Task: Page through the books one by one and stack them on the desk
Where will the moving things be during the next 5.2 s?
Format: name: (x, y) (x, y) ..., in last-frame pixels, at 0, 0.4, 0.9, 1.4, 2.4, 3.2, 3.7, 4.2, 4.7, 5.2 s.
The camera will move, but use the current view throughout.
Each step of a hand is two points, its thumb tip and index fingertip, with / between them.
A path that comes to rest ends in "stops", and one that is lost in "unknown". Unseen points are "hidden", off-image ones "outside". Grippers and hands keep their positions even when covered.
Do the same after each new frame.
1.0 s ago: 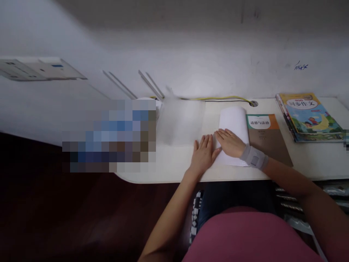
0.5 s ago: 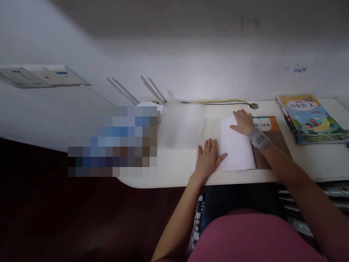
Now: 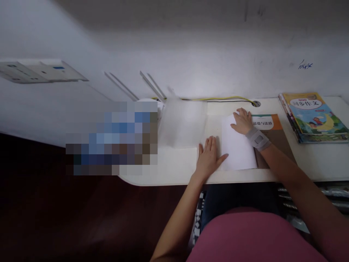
green illustrated textbook in clear jacket: (255, 142) (255, 142) (254, 141) (253, 142) (251, 141) (249, 142) (248, 141) (247, 141) stops
left hand: (226, 154)/(215, 137) (224, 155)/(216, 137) (224, 155)/(218, 141) (224, 156)/(217, 140) (261, 159)/(248, 140) (252, 158)/(238, 142) (255, 161)/(241, 145) (215, 150)/(206, 140) (214, 164)/(203, 150) (214, 167)/(203, 152)
right hand: (233, 124)/(233, 117) (231, 124)/(232, 117) (233, 131)/(233, 118) (234, 140)/(234, 127) (237, 128)/(239, 116) (234, 133)/(235, 121) (233, 137)/(234, 122) (232, 136)/(232, 123) (207, 166)/(197, 150) (204, 124)/(202, 116)

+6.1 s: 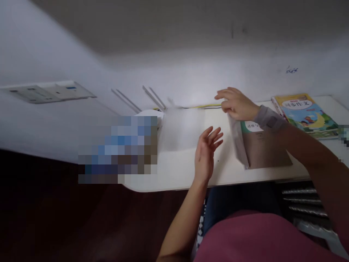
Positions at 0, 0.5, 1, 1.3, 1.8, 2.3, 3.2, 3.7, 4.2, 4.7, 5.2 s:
green illustrated textbook in clear jacket: (259, 143) (262, 140) (261, 140) (258, 139) (255, 141) (259, 141) (284, 127) (307, 113) (301, 112) (301, 112) (303, 112)
left hand: (206, 141)/(214, 128) (276, 148)/(268, 131) (276, 157)/(269, 139) (291, 186)/(289, 162) (292, 187)/(289, 161) (245, 140)/(241, 132) (274, 143)/(267, 131) (300, 121)/(298, 117) (291, 129)/(289, 122) (273, 129)/(272, 122) (202, 133)/(201, 125)
right hand: (224, 109)/(219, 113) (281, 125)/(273, 125) (271, 133)/(267, 126) (262, 151)/(252, 143) (254, 118)/(254, 112) (279, 158)/(278, 147) (314, 145)/(307, 147) unknown

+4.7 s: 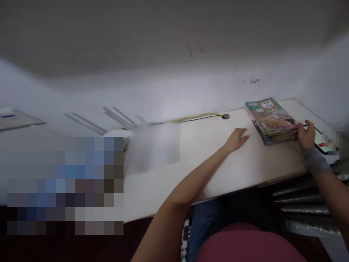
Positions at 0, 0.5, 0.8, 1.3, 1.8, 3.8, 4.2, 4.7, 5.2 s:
translucent plastic book cover: hidden hidden (151, 146) (154, 146) (197, 156) (179, 157) stops
blue physics textbook: (68, 186) (68, 186) (68, 186) (68, 186) (68, 186) (96, 137) (230, 137) (214, 141) (191, 152)
left hand: (247, 136)/(246, 129) (176, 149)/(175, 140) (167, 154)/(167, 146) (169, 141)/(173, 137) (161, 174)/(165, 169) (93, 188)/(66, 190) (193, 170)/(193, 160) (194, 180)/(189, 166) (188, 184)/(184, 170)
right hand: (296, 122)/(301, 120) (217, 145)/(215, 136) (211, 147)/(211, 139) (190, 158)/(194, 135) (238, 159)/(226, 153) (206, 183)/(204, 156) (238, 147)/(236, 139) (207, 139)/(207, 138) (178, 156)/(176, 153)

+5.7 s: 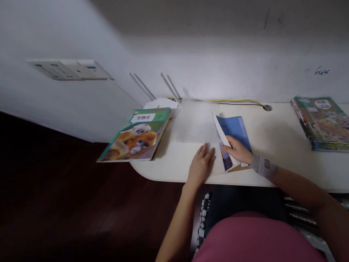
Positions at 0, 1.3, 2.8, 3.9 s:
translucent plastic book cover: (252, 142) (243, 145) (245, 146) (247, 145)
blue physics textbook: (231, 143) (224, 144) (223, 142) (237, 142)
left hand: (214, 158)/(213, 149) (195, 159)/(197, 151) (196, 158)/(199, 152) (256, 155)/(255, 142)
right hand: (221, 147)/(218, 143) (203, 153)/(205, 144) (205, 149)/(205, 151) (269, 141)/(262, 139)

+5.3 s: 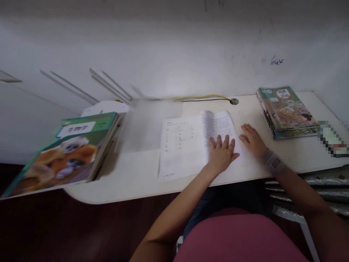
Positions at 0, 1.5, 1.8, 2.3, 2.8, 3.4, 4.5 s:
blue physics textbook: (202, 145) (201, 145) (201, 145) (201, 146) (203, 146) (204, 148) (210, 146)
left hand: (238, 153)/(234, 140) (242, 161)/(234, 145) (240, 163)/(233, 145) (239, 160)/(233, 145) (242, 161)/(238, 147) (235, 159)/(232, 144) (245, 162)/(238, 144)
right hand: (240, 137)/(240, 127) (238, 149)/(237, 138) (240, 149)/(235, 138) (242, 149)/(240, 139) (246, 146)/(242, 137) (242, 142)/(243, 131) (241, 144)/(244, 130)

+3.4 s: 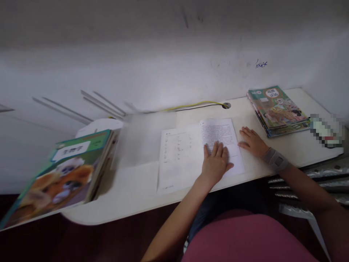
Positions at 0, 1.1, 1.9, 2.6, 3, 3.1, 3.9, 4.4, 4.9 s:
blue physics textbook: (201, 154) (207, 152) (208, 152) (206, 153) (206, 152) (206, 152) (211, 152) (212, 152) hidden
left hand: (232, 162)/(228, 147) (242, 163)/(235, 147) (185, 162)/(173, 151) (174, 167)/(164, 154) (177, 167)/(165, 154) (177, 167)/(166, 153) (178, 167)/(167, 155) (174, 167)/(167, 156) (162, 165)/(168, 161)
right hand: (238, 145)/(238, 133) (237, 146)/(239, 132) (229, 152)/(226, 141) (203, 175)/(206, 151) (204, 174)/(208, 151) (205, 174)/(209, 151) (210, 170)/(213, 149) (211, 168)/(214, 149) unknown

